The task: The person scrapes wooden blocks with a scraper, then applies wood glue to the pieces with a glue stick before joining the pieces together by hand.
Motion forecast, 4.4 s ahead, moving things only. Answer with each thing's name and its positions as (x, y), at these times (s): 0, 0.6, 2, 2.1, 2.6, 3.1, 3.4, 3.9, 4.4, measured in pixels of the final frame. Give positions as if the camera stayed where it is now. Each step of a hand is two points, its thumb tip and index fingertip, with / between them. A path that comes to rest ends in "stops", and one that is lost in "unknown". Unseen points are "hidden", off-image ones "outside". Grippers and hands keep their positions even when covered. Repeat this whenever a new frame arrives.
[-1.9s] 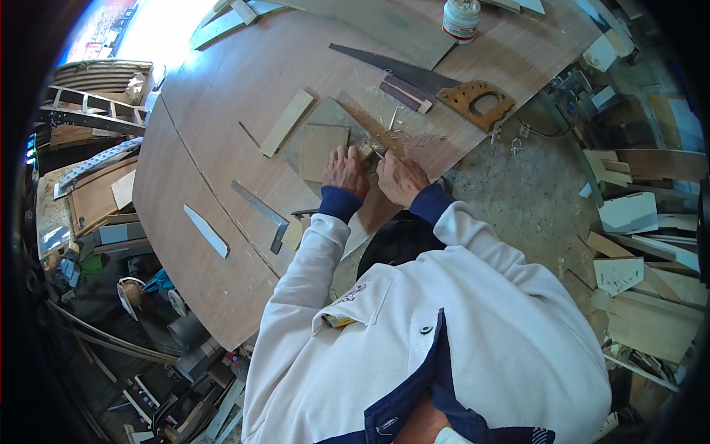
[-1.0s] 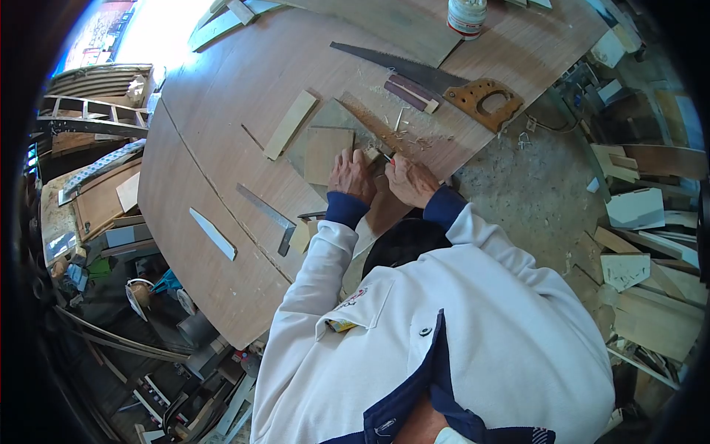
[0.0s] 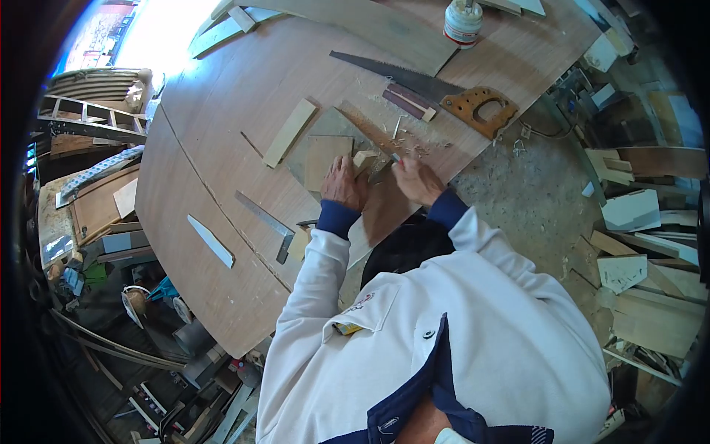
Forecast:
small pale wooden block: (364, 161) (357, 160) (358, 178) (354, 169) (375, 138) (422, 100) (416, 98) (420, 88) (439, 47)
red-handled scraper knife: (397, 159) (396, 135) (433, 150) stops
glue-coated spreading stick: (469, 4) (469, 4) (469, 4) (469, 4) (469, 4) (471, 0) outside outside (502, 3)
left hand: (365, 174)/(354, 165) (367, 171)/(345, 156) (346, 177)/(363, 178) (343, 168)/(358, 166) (366, 140)/(378, 136) (410, 100)/(422, 103) (405, 101)/(416, 102) (406, 88)/(417, 89) (439, 52)/(441, 55)
right hand: (394, 169)/(399, 168) (396, 139)/(401, 125) (373, 140)/(374, 149) (372, 153)/(370, 159) (471, 61)/(476, 63) outside outside outside (547, 4)/(548, 9)

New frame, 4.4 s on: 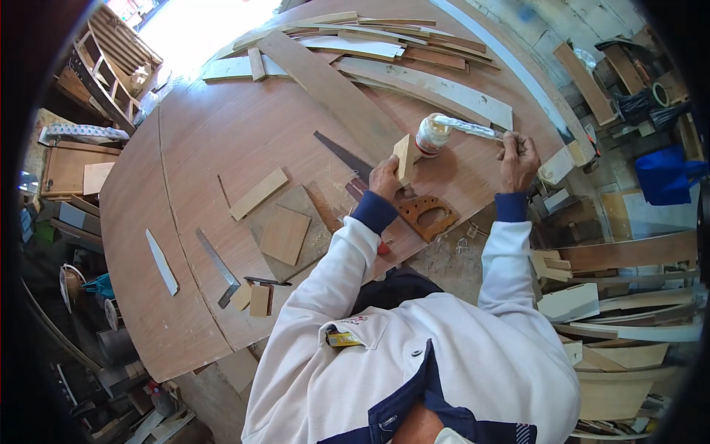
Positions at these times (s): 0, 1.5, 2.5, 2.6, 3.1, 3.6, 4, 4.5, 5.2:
small pale wooden block: (404, 158) (396, 155) (392, 154) (392, 154) (393, 154) (396, 158) (391, 154) stops
glue-coated spreading stick: (468, 128) (435, 150) (426, 151) (425, 151) (425, 159) (432, 147) (431, 149) (424, 165) (426, 166)
left hand: (402, 163)/(403, 165) (383, 150)/(398, 158) (379, 149)/(395, 157) (378, 148)/(394, 156) (381, 149)/(395, 157) (384, 152)/(399, 162) (379, 150)/(393, 160) (377, 151)/(391, 161) (375, 154)/(388, 162)
right hand: (507, 132)/(507, 136) (466, 171)/(466, 166) (457, 172)/(456, 172) (453, 174)/(452, 172) (453, 184)/(450, 183) (456, 169)/(455, 167) (459, 172)/(454, 175) (456, 182)/(453, 187) (458, 184)/(453, 188)

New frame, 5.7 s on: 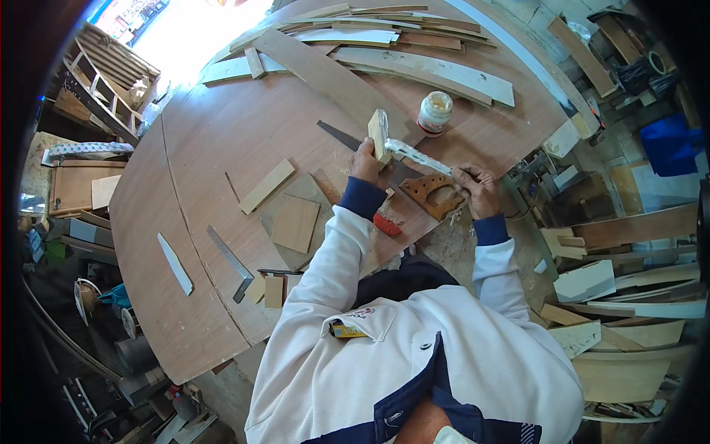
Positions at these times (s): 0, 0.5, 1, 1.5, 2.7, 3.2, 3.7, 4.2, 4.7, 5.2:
small pale wooden block: (379, 137) (373, 139) (372, 138) (372, 142) (285, 200) (278, 211) (277, 210) (280, 207) (277, 212) (279, 213)
glue-coated spreading stick: (420, 158) (422, 162) (434, 139) (465, 106) (440, 103) stops
left hand: (367, 137)/(381, 141) (359, 139)/(375, 140) (359, 138)/(373, 139) (359, 144)/(373, 145) (285, 210)/(278, 202) (279, 224)/(269, 214) (281, 222)/(271, 213) (283, 219)/(275, 207) (284, 238)/(249, 237) (290, 238)/(252, 234)
right hand: (457, 171)/(453, 173) (456, 172)/(453, 174) (468, 154)/(459, 166) (488, 108)/(489, 128) (414, 122)/(417, 120) (321, 209)/(318, 198) (306, 226)/(303, 205) (309, 227)/(305, 210) (305, 224)/(309, 196) (298, 208)/(281, 188)

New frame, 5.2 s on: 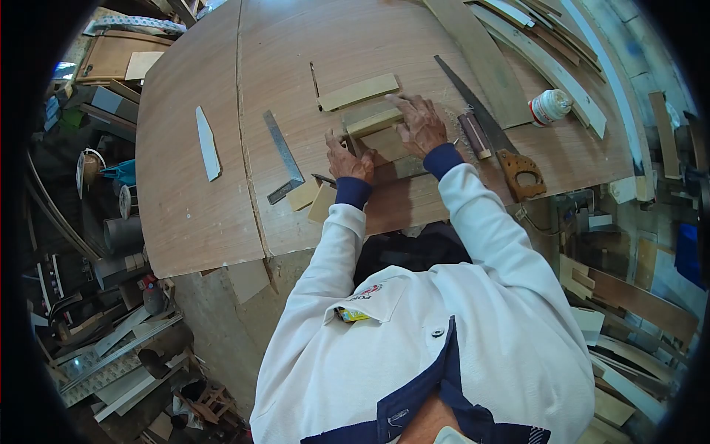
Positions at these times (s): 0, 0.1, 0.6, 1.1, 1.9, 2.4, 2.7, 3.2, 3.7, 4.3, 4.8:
left hand: (371, 153)/(330, 132) (370, 153)/(329, 132) (367, 152)/(334, 132) (369, 152)/(332, 129) (368, 133)/(363, 116) (379, 128)/(379, 116) (378, 127)/(379, 114) (376, 127)/(378, 113) (372, 113)/(365, 98) (345, 127)/(342, 133) (346, 127)/(342, 133)
right hand: (401, 125)/(394, 97) (401, 122)/(386, 101) (400, 117)/(383, 107) (399, 116)/(382, 106) (401, 156)/(415, 137) (397, 161)/(400, 146) (397, 160)/(400, 146) (397, 160)/(398, 147) (398, 159)/(402, 145) (401, 155)/(407, 114) (399, 156)/(403, 116)

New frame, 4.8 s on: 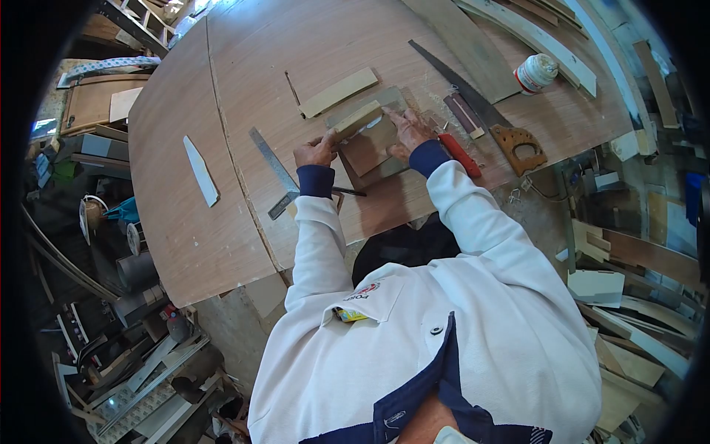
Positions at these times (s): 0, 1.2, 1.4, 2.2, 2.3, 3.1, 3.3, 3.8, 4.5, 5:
square plywood panel: (369, 145) (370, 146) (378, 141) (385, 136) stops
left hand: (331, 131)/(329, 137) (336, 130)/(332, 137) (344, 133)/(334, 140) (365, 124)/(360, 120) (367, 123)/(362, 121) (369, 123)/(362, 114) stops
right hand: (390, 151)/(387, 109) (390, 151)/(389, 111) (390, 149)/(395, 102) (391, 127)/(383, 104) (390, 131)/(382, 108) (391, 147)/(383, 131) (393, 123)/(385, 106) (380, 165)/(376, 151) (385, 148)/(381, 129) (385, 118)/(383, 103)

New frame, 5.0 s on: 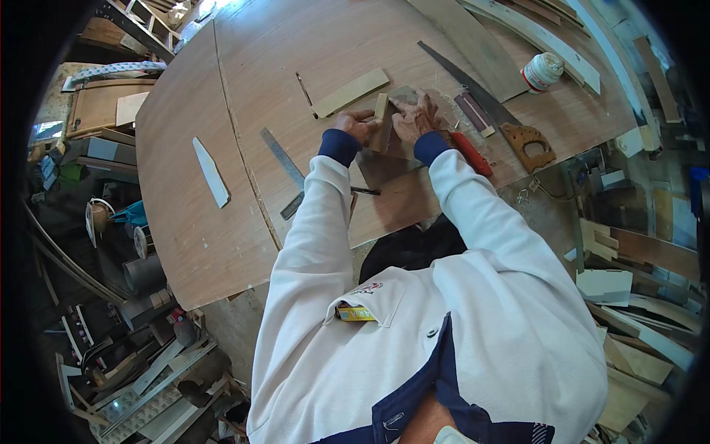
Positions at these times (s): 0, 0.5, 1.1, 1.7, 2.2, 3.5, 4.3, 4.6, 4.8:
small pale wooden block: (380, 120) (382, 121) (381, 120) (392, 107) (392, 109) (381, 111) stops
left hand: (381, 123)/(373, 113) (380, 122)/(373, 114) (380, 121)/(372, 116) (386, 119)/(383, 111) (383, 120)/(383, 109) (362, 136)/(355, 104) (365, 133)/(357, 95) (360, 131)/(346, 97) (330, 155)/(311, 129)
right hand: (398, 117)/(395, 103) (394, 171)/(390, 157) (406, 151)/(413, 97) (396, 163)/(420, 109) (397, 160)/(430, 110) (394, 157)/(422, 106) stops

